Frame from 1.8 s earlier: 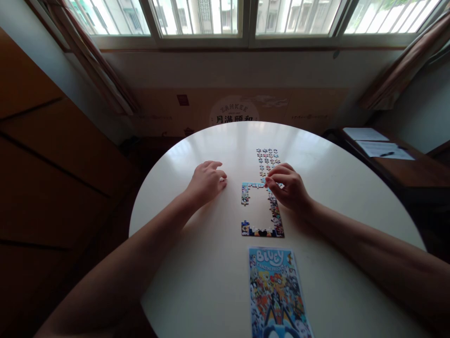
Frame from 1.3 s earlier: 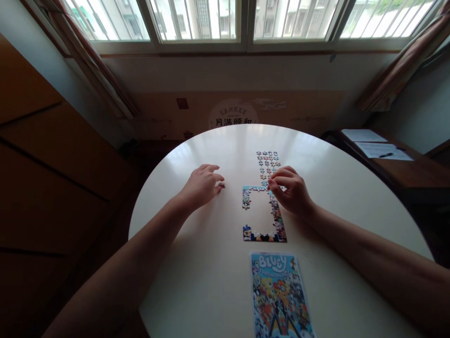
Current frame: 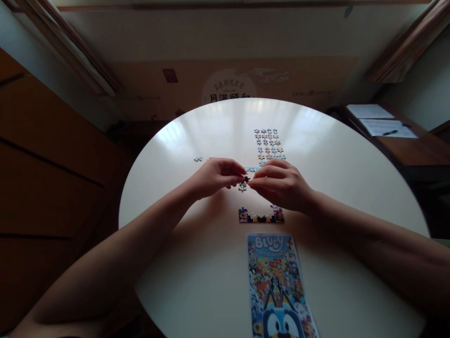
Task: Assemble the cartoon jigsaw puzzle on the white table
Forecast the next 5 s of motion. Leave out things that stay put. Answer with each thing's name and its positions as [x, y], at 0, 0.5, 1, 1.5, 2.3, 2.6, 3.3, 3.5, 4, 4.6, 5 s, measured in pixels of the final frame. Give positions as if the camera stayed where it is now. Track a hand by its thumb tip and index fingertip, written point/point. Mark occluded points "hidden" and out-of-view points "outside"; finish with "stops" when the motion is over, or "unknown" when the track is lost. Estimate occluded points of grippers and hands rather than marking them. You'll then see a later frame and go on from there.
small jigsaw edge piece with red and green print: [247, 179] [243, 186] [242, 189] [240, 193] stops
left hand: [243, 180]/[246, 177] [242, 189]/[246, 187] [241, 189]/[246, 189] [233, 184]/[241, 184] [239, 188]/[242, 188] [240, 188]/[241, 189] [235, 188]/[237, 189] [235, 190]/[234, 190] [234, 189]/[227, 188] [196, 142]/[187, 146] [195, 147]/[191, 149]
right hand: [253, 188]/[248, 190] [253, 187]/[247, 190] [251, 192]/[245, 195] [248, 193]/[243, 196] [247, 195]/[243, 198] [249, 194]/[242, 197] [259, 188]/[249, 194] [259, 188]/[251, 196] [258, 188]/[251, 197] [255, 195]/[243, 198] [259, 191]/[246, 195]

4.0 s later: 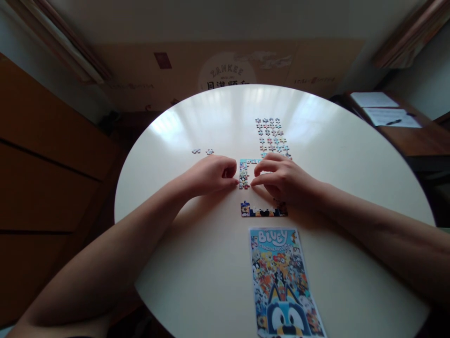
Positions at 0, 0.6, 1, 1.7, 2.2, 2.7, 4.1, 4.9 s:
small multicolored jigsaw edge piece: [210, 151] [210, 151] [210, 151] [207, 152] [207, 158] [217, 161] [245, 184] [246, 183]
left hand: [235, 182]/[228, 181] [193, 131]/[183, 136] [192, 137]/[187, 139] [204, 152]/[209, 151] [207, 159]/[209, 159] [217, 162]/[221, 164] [256, 175]/[250, 173] [251, 182]/[251, 171]
right hand: [260, 180]/[253, 190] [257, 187]/[244, 191] [261, 184]/[248, 188] [265, 179]/[257, 188] [265, 179]/[257, 188] [263, 178]/[255, 185] [258, 192]/[251, 193] [257, 189]/[251, 190]

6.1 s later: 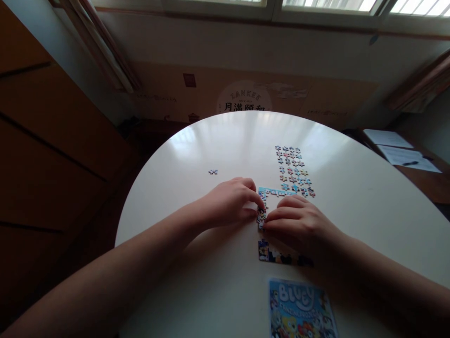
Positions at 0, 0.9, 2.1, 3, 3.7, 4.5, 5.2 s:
small jigsaw edge piece with blue and white print: [213, 172] [213, 172] hidden [213, 181] [249, 187] [272, 215] [268, 234]
left hand: [256, 214]/[265, 213] [258, 214]/[265, 211] [243, 182]/[240, 177] [211, 186]/[212, 183] [251, 185]/[253, 180] [274, 215]/[269, 211] [264, 226]/[257, 220]
right hand: [269, 230]/[265, 232] [271, 233]/[264, 231] [303, 203]/[297, 209] [303, 198]/[297, 206] [295, 216]/[290, 221] [281, 222]/[280, 221] [279, 237]/[273, 238]

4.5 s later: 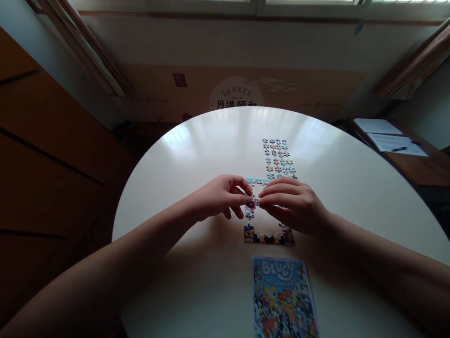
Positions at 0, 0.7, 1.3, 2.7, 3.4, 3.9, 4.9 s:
small jigsaw edge piece with blue and white print: [254, 202] [251, 219] stops
left hand: [255, 201]/[251, 199] [247, 212]/[241, 208] [243, 223]/[232, 219] [247, 216]/[234, 216] [246, 229]/[229, 222] [245, 230]/[228, 224] [244, 243]/[225, 233]
right hand: [262, 207]/[260, 207] [260, 221]/[256, 222] [258, 228]/[252, 228] [257, 225]/[255, 227] [258, 225]/[256, 227] [257, 225]/[256, 227] [260, 241]/[266, 243]

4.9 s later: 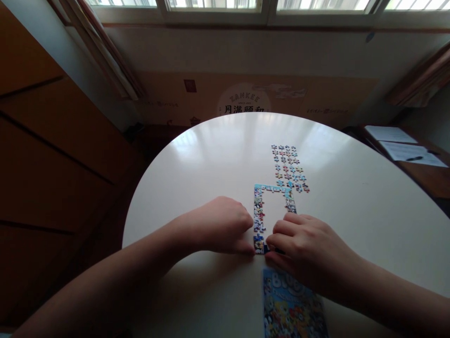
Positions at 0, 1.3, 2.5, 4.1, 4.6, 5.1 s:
left hand: [254, 251]/[234, 240] [250, 250]/[235, 240] [260, 232]/[243, 226] [230, 154]/[220, 173] [228, 154]/[216, 172] [220, 156]/[217, 163]
right hand: [270, 250]/[276, 253] [274, 249]/[275, 251] [298, 203]/[298, 210] unknown

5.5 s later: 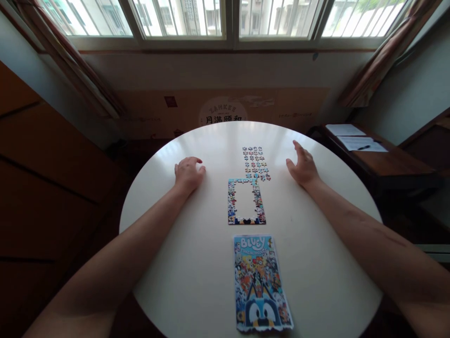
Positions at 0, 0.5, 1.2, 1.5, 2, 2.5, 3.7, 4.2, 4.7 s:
left hand: [203, 167]/[202, 164] [203, 167]/[201, 165] [203, 159]/[202, 158] [205, 159]/[203, 160] [206, 161]/[205, 161] [206, 162]/[206, 161] [206, 162]/[205, 161] [205, 162]/[205, 161] [218, 165]/[220, 166]
right hand: [288, 160]/[293, 142] [286, 161]/[288, 148] [283, 156]/[288, 149] [283, 155]/[282, 145] [264, 171]/[258, 172] [262, 175]/[258, 176] [268, 170]/[262, 172] [265, 173]/[259, 174] [261, 176]/[255, 177]

